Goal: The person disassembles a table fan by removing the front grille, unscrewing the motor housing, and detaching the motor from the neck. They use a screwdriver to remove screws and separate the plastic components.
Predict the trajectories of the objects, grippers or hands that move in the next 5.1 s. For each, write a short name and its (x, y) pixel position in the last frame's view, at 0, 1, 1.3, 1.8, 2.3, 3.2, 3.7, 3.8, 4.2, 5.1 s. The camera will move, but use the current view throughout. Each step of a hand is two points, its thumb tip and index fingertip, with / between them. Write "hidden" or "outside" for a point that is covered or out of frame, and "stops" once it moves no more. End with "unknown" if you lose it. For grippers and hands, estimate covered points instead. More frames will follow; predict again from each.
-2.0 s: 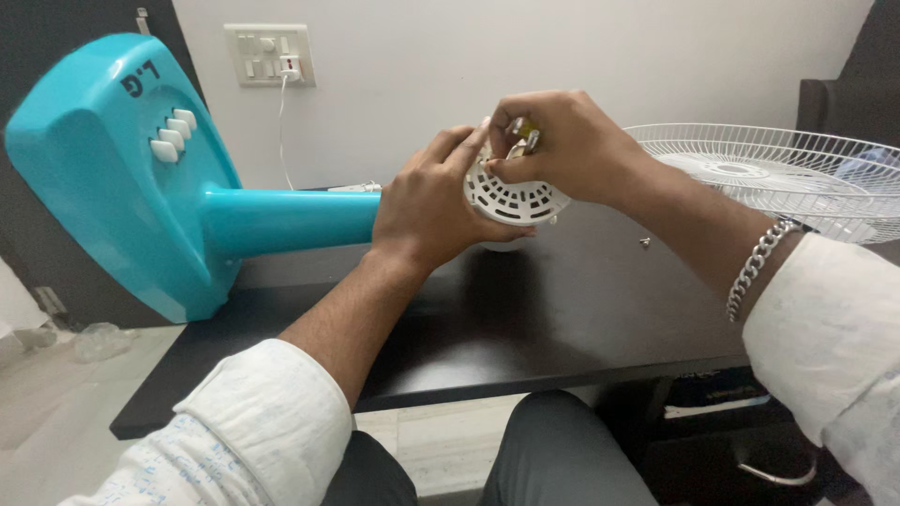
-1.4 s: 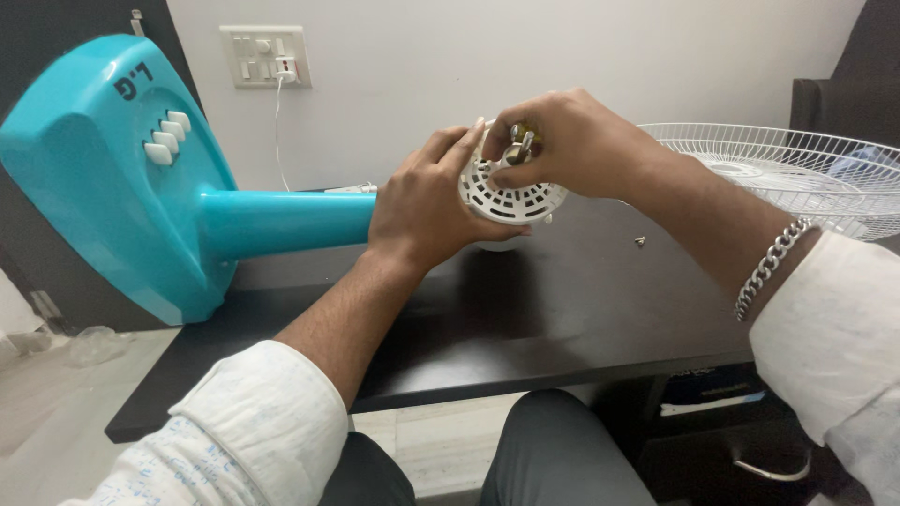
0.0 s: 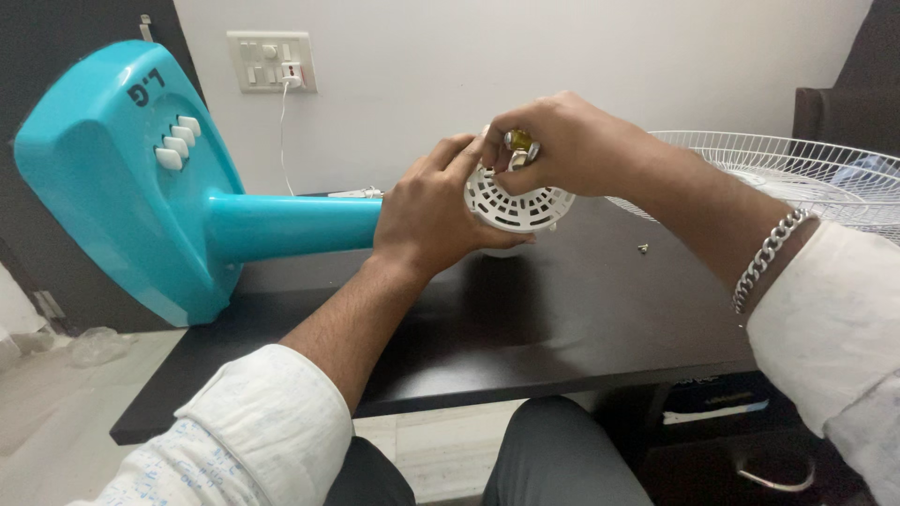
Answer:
yellow-handled screwdriver: (520, 141) (515, 146) (518, 145) (547, 134) (687, 93) (675, 232) (682, 231) (681, 233) (668, 241) (677, 235)
small metal screw: (488, 171) hidden hidden (495, 152) (615, 104) (642, 254) (639, 259) (637, 259) (636, 259) (643, 257)
right hand: (510, 181)/(492, 159) (501, 188)/(489, 168) (502, 185)/(494, 165) (501, 157)/(500, 140) (624, 95)/(628, 88) (647, 256)/(656, 256) (648, 251)/(651, 251) (643, 261)/(648, 256) (637, 268)/(641, 261) (655, 262)/(653, 255)

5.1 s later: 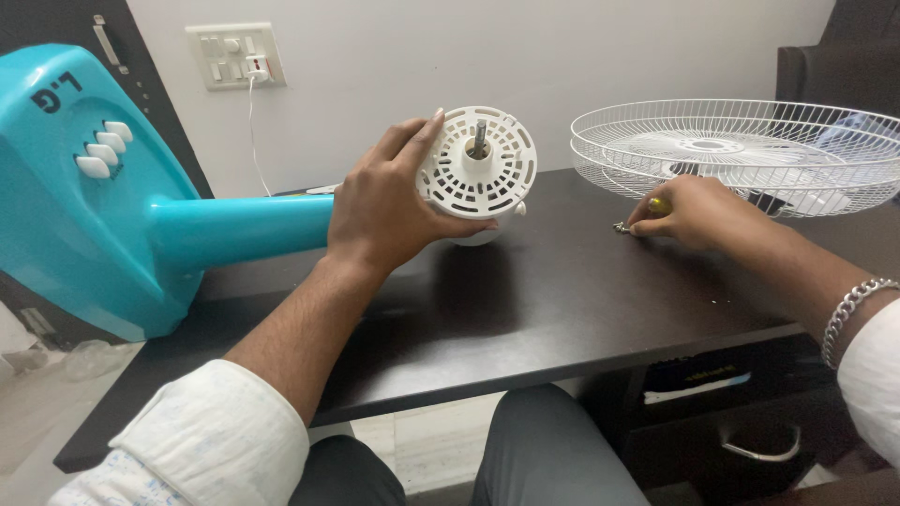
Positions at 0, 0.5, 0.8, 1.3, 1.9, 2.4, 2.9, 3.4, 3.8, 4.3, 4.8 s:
teal table fan with white motor housing: (262, 229) (262, 231) (260, 228) (255, 227) (255, 228) (252, 226) (250, 225) (251, 227) (255, 227) (237, 232) (235, 235)
yellow-handled screwdriver: (657, 205) (655, 189) (597, 167) hidden hidden (547, 174) (551, 165) (547, 147) (539, 141) hidden hidden
left hand: (496, 233)/(435, 115) (494, 233)/(434, 117) (493, 235)/(434, 116) (495, 225)/(430, 113) (454, 234)/(404, 188) (456, 238)/(404, 181) (453, 232)/(405, 173) (457, 239)/(405, 177) (455, 229)/(401, 182) (463, 231)/(397, 108) (490, 206)/(446, 86)
right hand: (636, 234)/(635, 227) (614, 226)/(627, 162) (545, 257)/(546, 181) (480, 240)/(497, 140) (483, 246)/(505, 135) (485, 231)/(496, 128) (482, 222)/(491, 137) (489, 211)/(493, 131) (484, 221)/(520, 90) (465, 217)/(488, 135) (462, 217)/(489, 125)

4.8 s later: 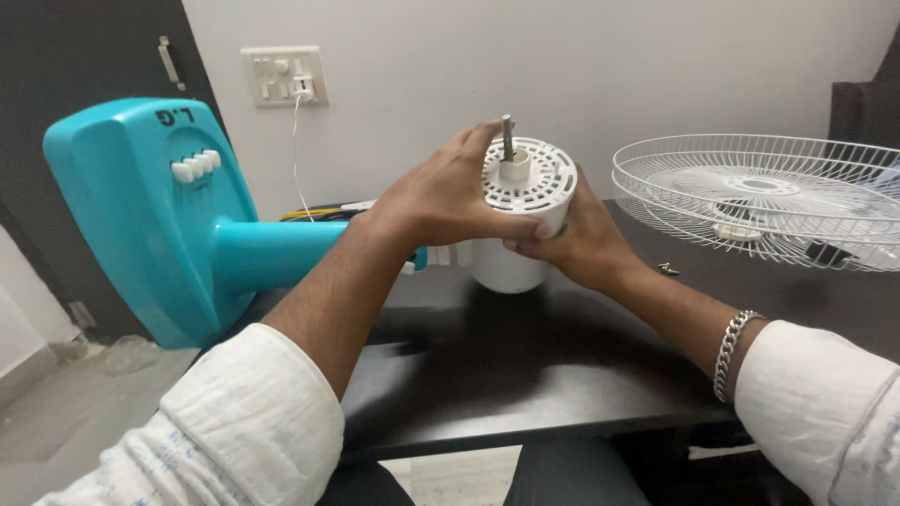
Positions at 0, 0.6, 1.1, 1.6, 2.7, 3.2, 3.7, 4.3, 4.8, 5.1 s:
teal table fan with white motor housing: (292, 250) (278, 245) (288, 243) (268, 247) (247, 242) (229, 237) (235, 239) (236, 239) (337, 260) (249, 251)
left hand: (536, 237)/(498, 120) (497, 249)/(495, 149) (491, 211)/(493, 157) (495, 251)/(489, 155) (507, 225)/(461, 211) (511, 226)/(475, 212) (493, 244)/(471, 215) (499, 251)/(468, 221) (478, 231)/(453, 191) (493, 215)/(470, 188)
right hand: (505, 245)/(536, 158) (521, 244)/(542, 172) (525, 241)/(547, 177) (528, 263)/(547, 177) (522, 279)/(555, 175) stops

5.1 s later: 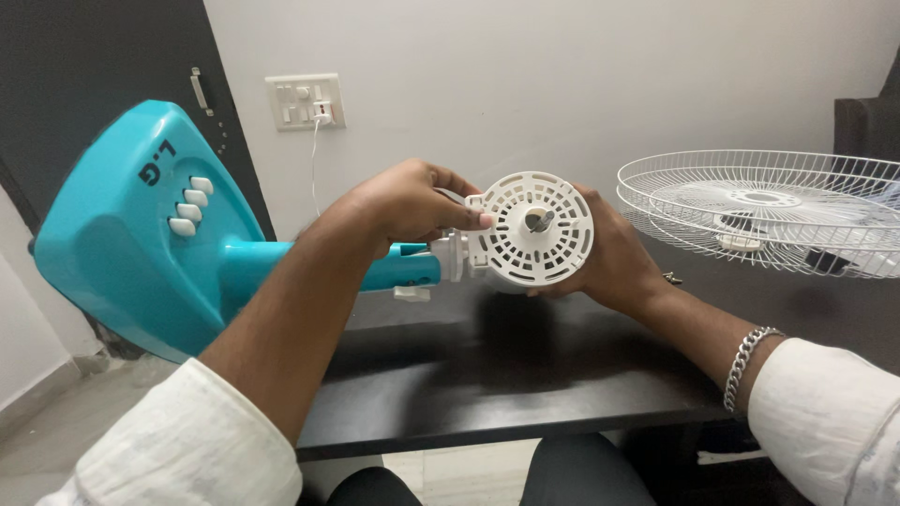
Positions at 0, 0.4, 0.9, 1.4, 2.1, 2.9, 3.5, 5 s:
teal table fan with white motor housing: (263, 260) (260, 258) (263, 256) (235, 245) (362, 263) (366, 264) (370, 261) (324, 261)
left hand: (494, 224)/(473, 198) (488, 218)/(478, 197) (486, 226)/(468, 196) (477, 225)/(452, 201) (487, 249)/(453, 214) (478, 257)/(458, 209) (497, 264)/(487, 168) (540, 265)/(541, 213)
right hand: (524, 287)/(554, 188) (524, 285)/(552, 185) (522, 282)/(550, 189) (519, 281)/(551, 185) (521, 285)/(548, 190) (521, 287)/(549, 190) (521, 281)/(547, 188) (524, 267)/(569, 157)

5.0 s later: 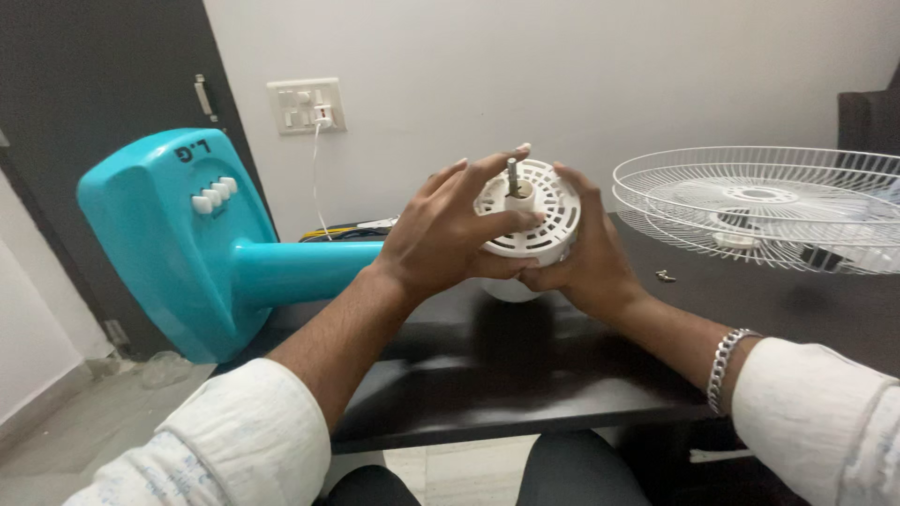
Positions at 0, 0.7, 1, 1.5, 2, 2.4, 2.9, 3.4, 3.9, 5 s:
yellow-handled screwdriver: hidden (678, 241) (713, 284) (694, 270) (723, 313) stops
left hand: (532, 273)/(532, 221) (531, 245)/(519, 210) (530, 241)/(514, 207) (533, 247)/(518, 170) (539, 262)/(486, 113) (514, 236)/(437, 121) (498, 270)/(461, 152) (498, 265)/(463, 161) (509, 256)/(466, 173) (541, 235)/(538, 211)
right hand: (517, 274)/(559, 165) (658, 228)/(631, 199) (704, 282)/(692, 247) (692, 273)/(667, 257) (644, 281)/(672, 237) (518, 278)/(556, 179) (509, 277)/(545, 187) (506, 280)/(545, 188) (507, 268)/(543, 191) (509, 265)/(534, 188)

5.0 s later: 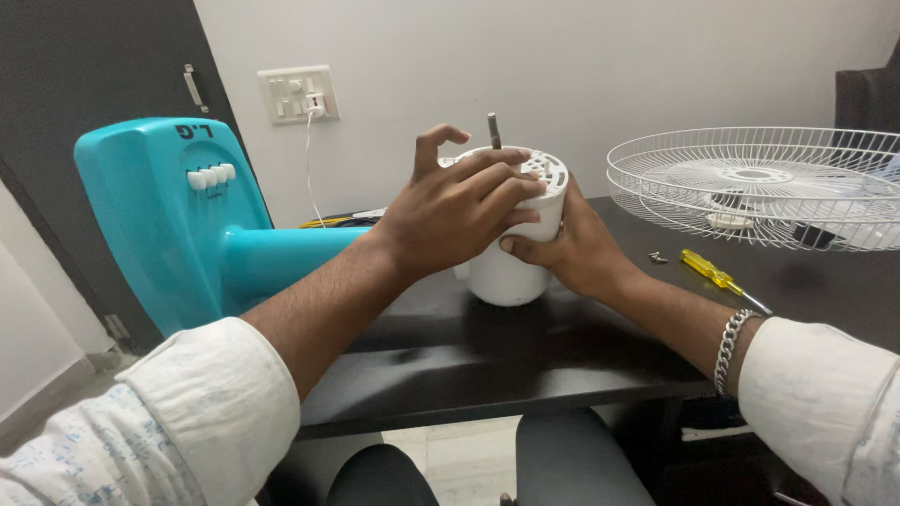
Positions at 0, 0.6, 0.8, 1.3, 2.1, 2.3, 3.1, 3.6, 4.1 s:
left hand: (534, 212)/(531, 187) (539, 207)/(526, 186) (539, 204)/(523, 187) (542, 196)/(522, 187) (537, 185)/(515, 180) (533, 184)/(514, 176) (546, 218)/(535, 176) (565, 225)/(538, 186) (562, 221)/(541, 164)
right hand: (504, 243)/(528, 166) (504, 242)/(523, 167) (504, 242)/(522, 166) (503, 241)/(521, 170) (502, 244)/(520, 173) (500, 244)/(518, 173) (514, 247)/(536, 176) (516, 255)/(542, 165) (514, 259)/(544, 155)

